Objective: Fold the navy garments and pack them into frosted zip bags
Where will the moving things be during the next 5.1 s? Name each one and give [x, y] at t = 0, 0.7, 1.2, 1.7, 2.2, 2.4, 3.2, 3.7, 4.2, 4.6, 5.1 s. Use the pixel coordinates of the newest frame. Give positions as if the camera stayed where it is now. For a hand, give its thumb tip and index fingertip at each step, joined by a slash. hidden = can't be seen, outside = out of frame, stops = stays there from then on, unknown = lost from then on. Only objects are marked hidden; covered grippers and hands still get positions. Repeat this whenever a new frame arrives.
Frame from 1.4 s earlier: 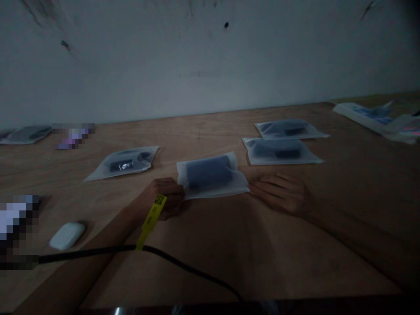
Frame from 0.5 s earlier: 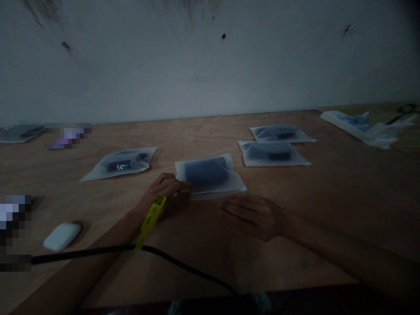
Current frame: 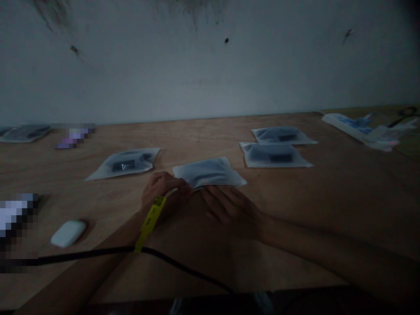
frosted zip bag: [209, 172] [209, 169] [208, 171] [204, 162] [207, 156] stops
navy garment: [208, 173] [208, 172] [211, 200] [213, 209] [218, 212] [225, 209] [224, 206] [222, 207] [215, 199] [214, 190] [212, 189]
left hand: [186, 185]/[187, 187] [190, 191]/[193, 186] [197, 210]/[207, 182] [184, 183]/[191, 178] [193, 203]/[203, 176] [197, 208]/[204, 176] [196, 235]/[210, 223] [197, 234]/[208, 224] [189, 212]/[192, 213] [171, 197]/[175, 192] [169, 179]/[169, 176]
right hand: [208, 213]/[202, 194] [195, 216]/[199, 190] [221, 218]/[215, 216] [227, 244]/[215, 236] [235, 203]/[227, 198] [238, 174]/[233, 172] [225, 213]/[219, 205] [236, 196]/[228, 163] [243, 177]/[244, 156] [250, 173]/[247, 166] [258, 166]/[259, 164]

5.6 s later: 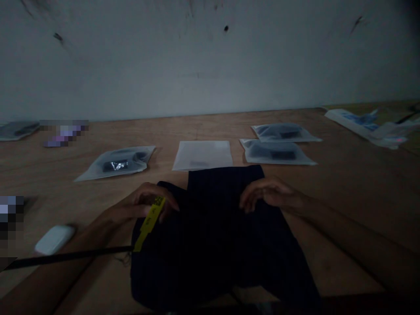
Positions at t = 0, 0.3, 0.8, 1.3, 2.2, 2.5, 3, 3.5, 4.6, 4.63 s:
navy garment: [215, 236] [213, 229] [214, 219] [213, 218] [213, 212] [214, 213] [214, 207] [214, 231] [217, 197] [217, 197]
right hand: [267, 202]/[245, 205] [239, 216]/[228, 188] unknown

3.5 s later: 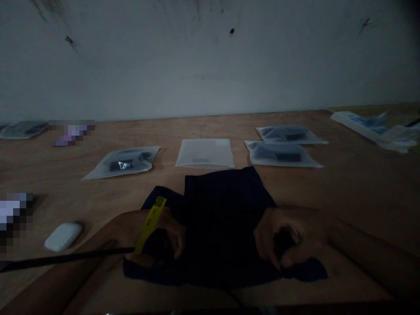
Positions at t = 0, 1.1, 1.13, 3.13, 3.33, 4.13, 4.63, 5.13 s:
navy garment: [220, 232] [222, 198] [222, 198] [235, 200] [234, 205] [196, 211] [213, 205] [216, 203]
left hand: [161, 279]/[176, 261] [187, 207]/[197, 182] [189, 214]/[201, 188] [186, 232]/[205, 205] [193, 233]/[211, 198] [185, 198]/[195, 173] [191, 220]/[204, 202] [189, 234]/[207, 209]
right hand: [286, 272]/[279, 270] [251, 181]/[252, 162] [251, 182]/[251, 163] unknown

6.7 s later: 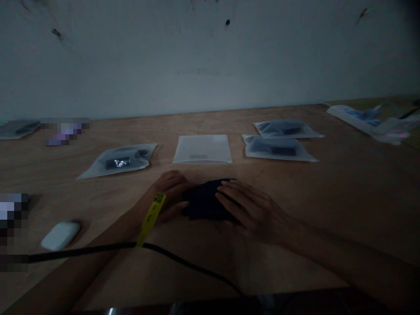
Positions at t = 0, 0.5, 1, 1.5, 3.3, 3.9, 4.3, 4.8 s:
frosted zip bag: [203, 149] [203, 149] [200, 160] [202, 166] [210, 173] [216, 177] [215, 178] [217, 182]
navy garment: [209, 200] [202, 212] [200, 231] [202, 231] [209, 229] [221, 211] [214, 212] [216, 197]
left hand: [189, 203]/[198, 185] [183, 183]/[183, 164] [182, 184]/[184, 175] [181, 190]/[188, 181] [194, 211]/[203, 197] [198, 211]/[206, 202] [198, 213]/[206, 203] [200, 216]/[208, 204]
right hand: [226, 219]/[218, 197] [229, 223]/[215, 217] [224, 234]/[214, 232] [228, 226]/[216, 221] [228, 212]/[217, 208] [243, 198]/[230, 195] [232, 204]/[219, 201] [230, 212]/[222, 206]

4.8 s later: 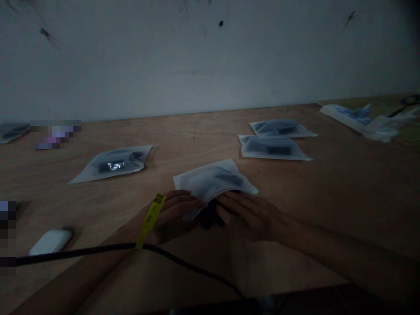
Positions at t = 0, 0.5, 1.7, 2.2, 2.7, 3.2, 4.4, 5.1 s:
frosted zip bag: [213, 183] [212, 182] [201, 183] [199, 179] [197, 182] [194, 183] stops
navy garment: [213, 198] [212, 186] [203, 179] [199, 175] [196, 178] [194, 179] [193, 182] [192, 182]
left hand: [196, 219]/[204, 206] [194, 213]/[203, 202] [178, 197]/[192, 194] [176, 194]/[186, 188] [183, 204]/[196, 197] [186, 209]/[199, 204] [195, 220]/[208, 219] [197, 223]/[207, 226]
right hand: [227, 213]/[219, 207] [223, 215]/[209, 207] [230, 193]/[230, 194] [231, 196]/[229, 193] [229, 204]/[229, 201] [226, 207]/[224, 205] [225, 210]/[222, 210] [222, 214]/[222, 216]

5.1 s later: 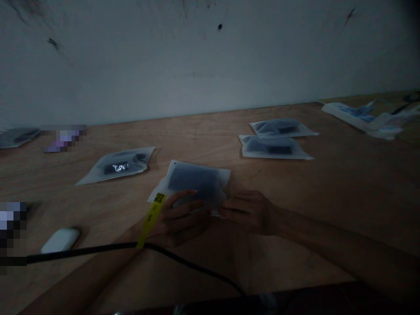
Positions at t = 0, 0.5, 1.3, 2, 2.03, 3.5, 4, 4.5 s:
frosted zip bag: [193, 185] [198, 187] [203, 189] [199, 187] [197, 187] [125, 153] stops
navy garment: [194, 182] [198, 183] [201, 186] [198, 183] [197, 183] [126, 151] stops
left hand: [200, 222]/[209, 225] [191, 223]/[195, 217] unknown
right hand: [224, 213]/[224, 215] [230, 216]/[233, 215] [237, 215]/[246, 217] [232, 220]/[236, 220] [232, 220]/[236, 220] [231, 223]/[212, 196] [230, 227]/[211, 199] [242, 168]/[242, 143]

